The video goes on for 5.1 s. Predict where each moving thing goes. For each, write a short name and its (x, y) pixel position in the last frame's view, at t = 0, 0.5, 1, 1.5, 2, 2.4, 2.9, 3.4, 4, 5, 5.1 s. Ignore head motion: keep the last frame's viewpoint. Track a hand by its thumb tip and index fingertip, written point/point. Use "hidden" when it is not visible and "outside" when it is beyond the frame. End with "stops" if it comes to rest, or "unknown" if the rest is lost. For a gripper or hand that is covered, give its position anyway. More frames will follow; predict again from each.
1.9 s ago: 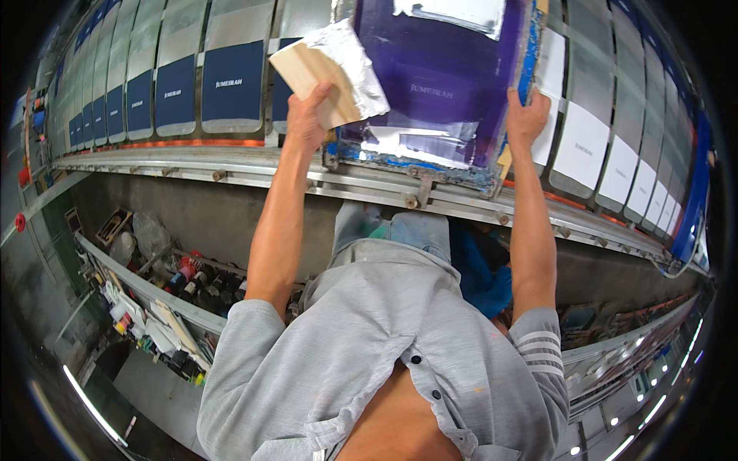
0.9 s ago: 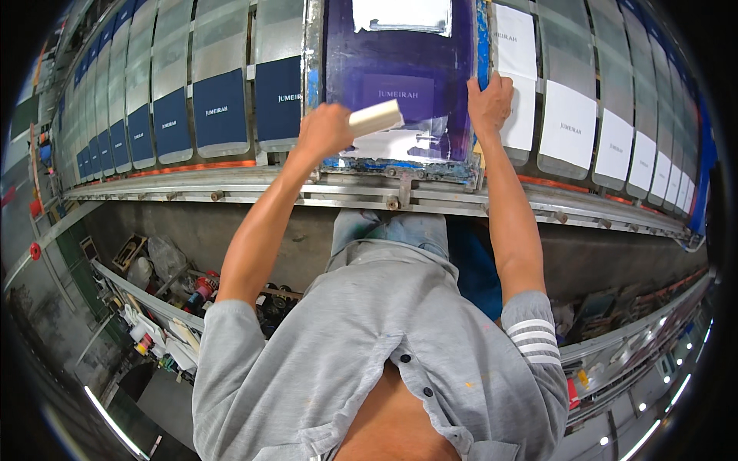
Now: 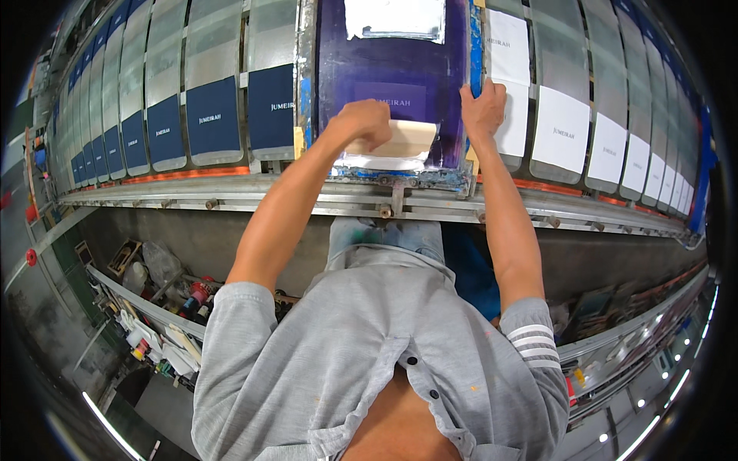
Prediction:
wooden squeegee: (392, 139) (405, 134) (418, 157) (397, 160) (398, 103) (390, 173) (393, 157) (399, 184) (400, 109) (325, 158) (322, 154)
purple screen printing frame: (392, 67) (407, 70) (421, 68) (400, 66) (396, 71) (396, 71) (396, 71) (396, 71) (401, 86) (338, 52) (332, 56)
left hand: (368, 144)/(370, 135) (383, 129)/(397, 122) (395, 159)/(406, 144) (384, 155)/(393, 149) (375, 99)/(384, 98) (362, 165)/(378, 159) (369, 145)/(381, 142) (374, 178)/(384, 171) (369, 112)/(379, 103) (304, 157)/(307, 156) (302, 157)/(304, 157)
right hand: (465, 89)/(483, 84) (478, 93)/(494, 92) (496, 95)/(516, 89) (474, 89)/(495, 84) (421, 108)/(419, 100) (418, 176)/(412, 168) (418, 154)/(409, 146) (414, 185)/(417, 164) (478, 113)/(499, 99) (439, 79)/(464, 65) (433, 80)/(458, 65)

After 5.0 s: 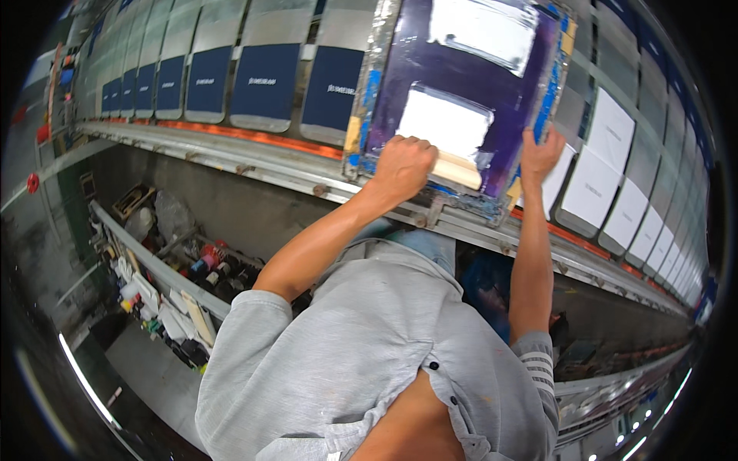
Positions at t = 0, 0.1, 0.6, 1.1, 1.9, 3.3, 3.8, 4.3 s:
wooden squeegee: (441, 167) (437, 163) (449, 123) (437, 198) (466, 104) (437, 202) (381, 143) (387, 136)
purple screen printing frame: (465, 81) (457, 81) (480, 79) (480, 79) (480, 79) (463, 125) (406, 61) (408, 63)
left hand: (422, 161)/(425, 161) (418, 160)/(420, 160) (434, 121)/(443, 116) (418, 189)/(436, 179) (436, 101)/(449, 103) (418, 189)/(432, 182) (358, 140)/(370, 133) (365, 132)/(371, 130)
right hand: (528, 129)/(549, 124) (523, 127)/(544, 122) (496, 121)/(502, 104) (457, 204)/(455, 187) (485, 121)/(479, 116) (516, 154)/(536, 150) (479, 107)/(501, 99) (480, 102)/(503, 96)

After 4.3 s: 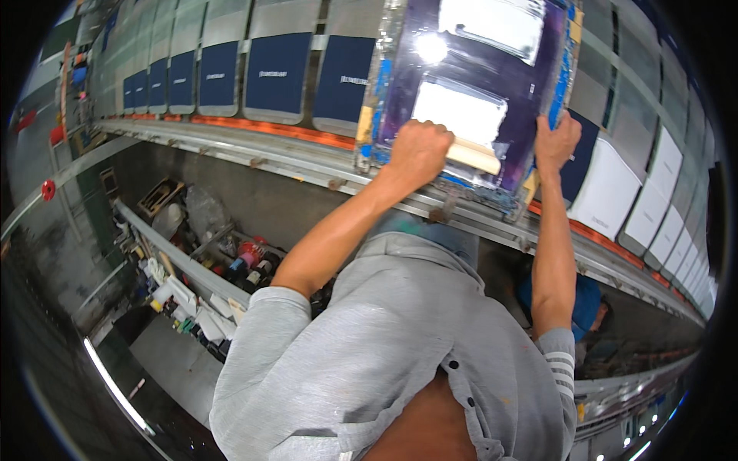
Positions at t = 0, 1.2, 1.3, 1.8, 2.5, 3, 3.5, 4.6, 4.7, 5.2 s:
wooden squeegee: (461, 153) (488, 137) (494, 123) (487, 132) (469, 141) (443, 155) (553, 215) (605, 218) (609, 195) (580, 239)
purple screen printing frame: (475, 69) (511, 107) (511, 107) (511, 107) (492, 94) (468, 61) (606, 151) (490, 99) stops
left hand: (437, 147)/(443, 145) (457, 133)/(472, 132) (466, 120)/(478, 119) (461, 126)/(476, 126) (446, 140)/(451, 127) (423, 154)/(441, 139) (538, 219)/(556, 204) (595, 216)/(598, 209) (602, 193)/(604, 189) (567, 233)/(577, 224)
right hand: (545, 116)/(567, 112) (508, 152)/(501, 146) (514, 139)/(506, 131) (506, 147)/(498, 138) (545, 140)/(565, 138) (539, 109)/(558, 104) (606, 172)/(620, 168) (614, 227)/(617, 216) (615, 208)/(615, 202) (589, 242)/(587, 237)

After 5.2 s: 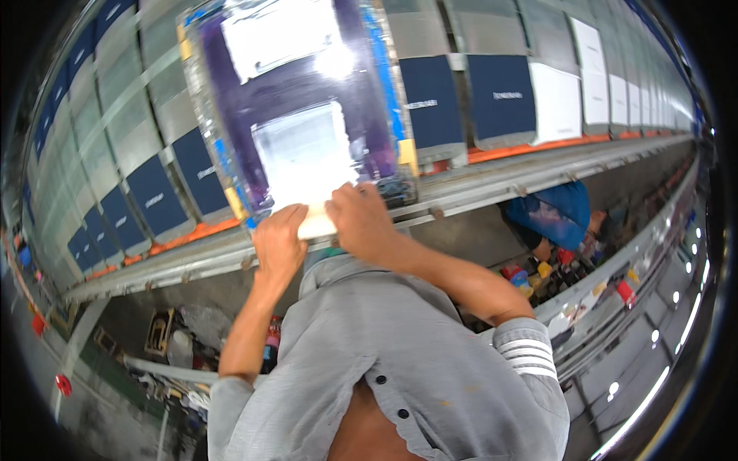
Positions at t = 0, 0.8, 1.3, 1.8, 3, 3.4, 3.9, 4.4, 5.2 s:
wooden squeegee: (315, 219) (234, 126) (249, 169) (239, 183) (224, 212) (237, 223) (227, 174) (222, 166) (239, 230)
purple screen printing frame: (294, 92) (294, 92) (232, 99) (243, 110) (216, 127) (228, 125) (218, 134) stops
left hand: (288, 226)/(301, 203) (217, 139)/(228, 131) (231, 187)/(238, 172) (220, 194)/(227, 174) (208, 220)/(215, 204) (224, 227)/(229, 213) (213, 183)/(223, 171) (205, 182)/(216, 169) (226, 231)/(233, 220)
right hand: (332, 215)/(330, 208) (252, 124)/(250, 125) (288, 97)/(312, 70) (311, 104)/(326, 86) (281, 124)/(295, 106) (287, 122)/(305, 105) (244, 171)/(238, 166) (240, 172)/(240, 168) (251, 230)/(242, 215)

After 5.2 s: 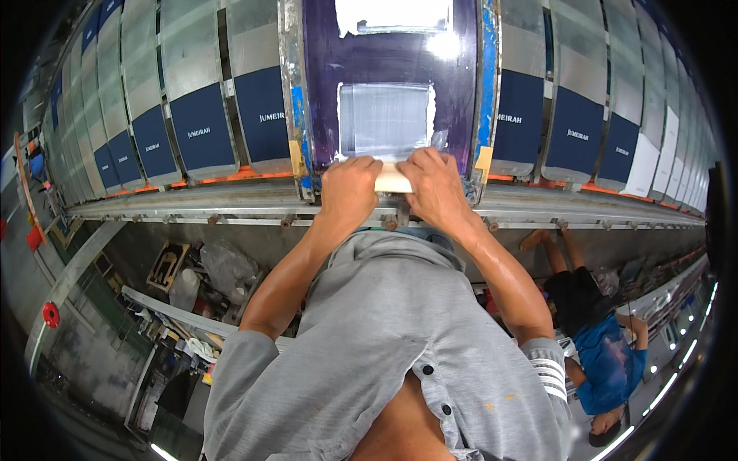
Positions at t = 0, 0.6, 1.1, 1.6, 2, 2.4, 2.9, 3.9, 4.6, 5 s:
wooden squeegee: (390, 179) (391, 83) (377, 162) (350, 155) (348, 144) (343, 146) (347, 143) (371, 118) (370, 133) (368, 89)
purple screen printing frame: (391, 60) (393, 60) (384, 52) (361, 41) (367, 38) (376, 35) (386, 23) (347, 37) stops
left hand: (369, 175)/(382, 164) (355, 100)/(368, 82) (357, 169)/(370, 153) (321, 160)/(343, 139) (318, 147)/(339, 129) (317, 143)/(335, 130) (319, 141)/(340, 126) (341, 120)/(358, 107) (338, 130)/(358, 122) (335, 99)/(355, 87)
right hand: (407, 182)/(401, 162) (478, 87)/(503, 74) (481, 87)/(500, 82) (465, 67)/(490, 53) (460, 61)/(481, 56) (434, 88)/(456, 69) (457, 160)/(460, 157) (403, 119)/(392, 107) (400, 133)/(389, 125) (399, 92)/(394, 91)

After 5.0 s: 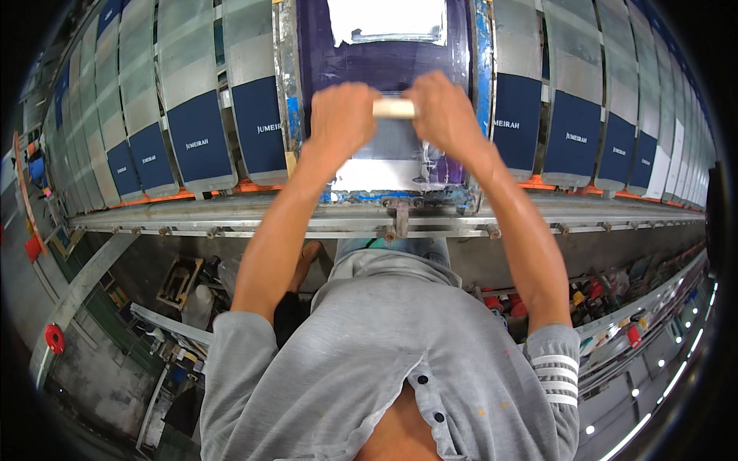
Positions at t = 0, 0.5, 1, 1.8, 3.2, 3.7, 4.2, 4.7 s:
wooden squeegee: (391, 108) (386, 152) (384, 157) (370, 164) (377, 120) (391, 120) (388, 170) (393, 91)
left hand: (363, 115)/(379, 106) (361, 162)/(363, 149) (362, 155)/(380, 139) (341, 167)/(362, 149) (345, 128)/(360, 119) (355, 120)/(372, 114) (356, 179)/(365, 168) (357, 102)/(369, 89)
right hand: (417, 113)/(412, 112) (473, 90)/(502, 78) (481, 84)/(503, 70) (462, 87)/(482, 75) (410, 124)/(408, 123) (417, 124)/(412, 121) (421, 153)/(437, 122) (481, 94)/(503, 80)

